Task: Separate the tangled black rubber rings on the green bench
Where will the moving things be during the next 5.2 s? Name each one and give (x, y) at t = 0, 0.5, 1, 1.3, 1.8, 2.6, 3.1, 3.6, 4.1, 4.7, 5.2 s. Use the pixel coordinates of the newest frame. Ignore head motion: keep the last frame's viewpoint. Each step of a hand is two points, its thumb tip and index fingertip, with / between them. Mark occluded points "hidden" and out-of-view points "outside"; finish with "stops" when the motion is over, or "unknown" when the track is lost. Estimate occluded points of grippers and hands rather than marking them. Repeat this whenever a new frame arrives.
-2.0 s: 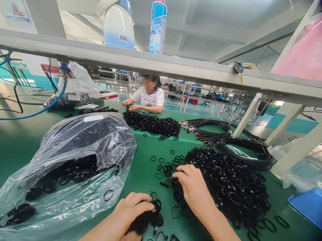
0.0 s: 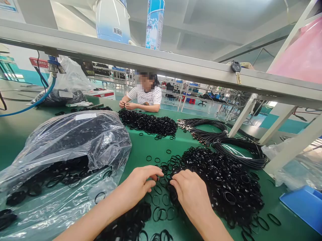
tangled bunch of black rubber rings: hidden (147, 209) (161, 187) (163, 181) (160, 185) (162, 180) (158, 177) (163, 180) (161, 182) (160, 183) (151, 178)
left hand: (152, 183)/(165, 178) (152, 184)/(164, 177) (161, 182)/(165, 186) (155, 170)/(157, 173) (164, 187)/(167, 185) (159, 179)/(163, 178) (158, 177)/(159, 178) (160, 178)/(161, 181) (160, 182)/(166, 179) (157, 182)/(161, 184) (148, 179)/(162, 172)
right hand: (175, 180)/(173, 185) (148, 214)/(145, 209) (164, 187)/(162, 184) (168, 182)/(168, 181) (164, 185)/(163, 182) (167, 182)/(166, 176) (169, 183)/(167, 175) (167, 180)/(163, 180) (168, 180)/(163, 183) (167, 183)/(165, 186) (175, 191)/(164, 195)

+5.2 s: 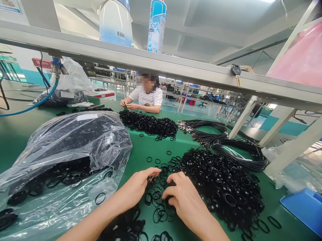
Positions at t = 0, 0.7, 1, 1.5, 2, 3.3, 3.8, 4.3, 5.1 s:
left hand: (148, 180)/(162, 173) (145, 179)/(162, 170) (154, 179)/(160, 172) (145, 181)/(155, 187) (149, 180)/(158, 189) (149, 185)/(166, 174) (144, 196)/(146, 197) (154, 176)/(158, 171) (157, 178)/(161, 176)
right hand: (175, 192)/(164, 196) (163, 194)/(156, 196) (163, 191)/(159, 198) (172, 187)/(163, 188) (163, 233)/(157, 224) (180, 182)/(166, 177) (163, 205)/(157, 202) (173, 184)/(165, 180) (174, 180)/(164, 175)

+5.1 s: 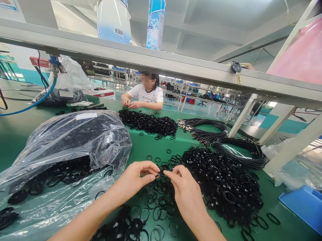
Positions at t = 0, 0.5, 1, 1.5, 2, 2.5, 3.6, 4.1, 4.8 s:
tangled bunch of black rubber rings: hidden hidden hidden (139, 197) (157, 188) (161, 184) (162, 193) (161, 184) hidden
left hand: (157, 176)/(161, 175) (153, 180)/(158, 183) (142, 201)/(144, 203) (143, 208)/(146, 201) (157, 188)/(158, 191) (160, 178)/(160, 183) (155, 173)/(158, 178) (161, 183)/(164, 182) (149, 176)/(159, 173)
right hand: (174, 178)/(164, 173) (174, 184)/(162, 183) (180, 178)/(173, 179) outside/(158, 234) (166, 189)/(159, 185) (170, 183)/(163, 177) (164, 193)/(161, 194) (167, 183)/(166, 189) (140, 233)/(141, 221)

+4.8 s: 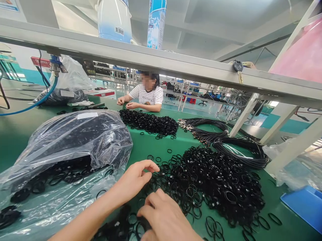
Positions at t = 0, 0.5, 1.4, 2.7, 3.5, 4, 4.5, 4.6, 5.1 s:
tangled bunch of black rubber rings: (143, 224) (164, 183) hidden hidden hidden hidden hidden hidden hidden
tangled bunch of black rubber rings: hidden hidden (147, 213) (165, 185) hidden hidden hidden hidden hidden
left hand: (150, 175)/(160, 173) (163, 181)/(164, 185) (160, 171)/(165, 169) (157, 179)/(161, 184) (154, 175)/(162, 170) (152, 174)/(157, 175) (148, 174)/(161, 176) (150, 171)/(160, 172) (156, 174)/(162, 173)
right hand: (141, 232)/(141, 220) (170, 181)/(165, 181) (151, 211)/(149, 214) (173, 183)/(169, 186) (185, 173)/(178, 172) (179, 186)/(176, 193) (170, 173)/(165, 177) (175, 172)/(170, 175) (175, 176)/(172, 175)

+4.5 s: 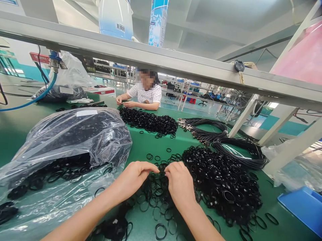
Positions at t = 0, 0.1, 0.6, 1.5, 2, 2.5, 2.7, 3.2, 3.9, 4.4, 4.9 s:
tangled bunch of black rubber rings: hidden hidden hidden hidden hidden (120, 225) (152, 200) (163, 181) (165, 180) (166, 181) (161, 183)
left hand: (148, 172)/(160, 174) (150, 170)/(159, 171) (155, 172)/(162, 172) (163, 182)/(161, 189) (161, 183)/(155, 187) (151, 168)/(154, 171) (155, 168)/(158, 173) (160, 178)/(163, 179) (161, 175)/(163, 179) (161, 175)/(164, 180) (152, 178)/(162, 172)
right hand: (169, 172)/(164, 176) (174, 171)/(169, 173) (174, 175)/(171, 174) (167, 179)/(165, 183) (179, 180)/(188, 186) (127, 217)/(120, 212) (148, 194)/(144, 196) (171, 182)/(167, 178) (179, 183)/(168, 177) (183, 178)/(171, 177) (174, 180)/(164, 184)

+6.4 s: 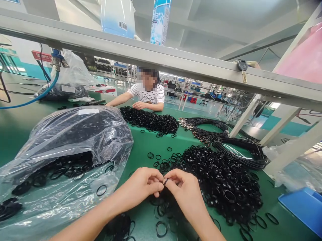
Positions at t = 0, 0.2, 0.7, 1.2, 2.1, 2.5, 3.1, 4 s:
tangled bunch of black rubber rings: (118, 226) (118, 226) (118, 226) (118, 226) (118, 225) (163, 184) (165, 181) (167, 181)
left hand: (163, 184)/(166, 187) (158, 179)/(164, 180) (156, 169)/(162, 170) (154, 178)/(162, 179) (152, 169)/(163, 167) (167, 182)/(173, 178) (167, 170)/(164, 182) (170, 179)/(166, 186)
right hand: (168, 179)/(163, 180) (181, 174)/(173, 174) (158, 186)/(153, 191) (179, 171)/(175, 174) (129, 228)/(122, 221) (166, 183)/(163, 177) (171, 173)/(166, 174) (170, 178)/(167, 176)

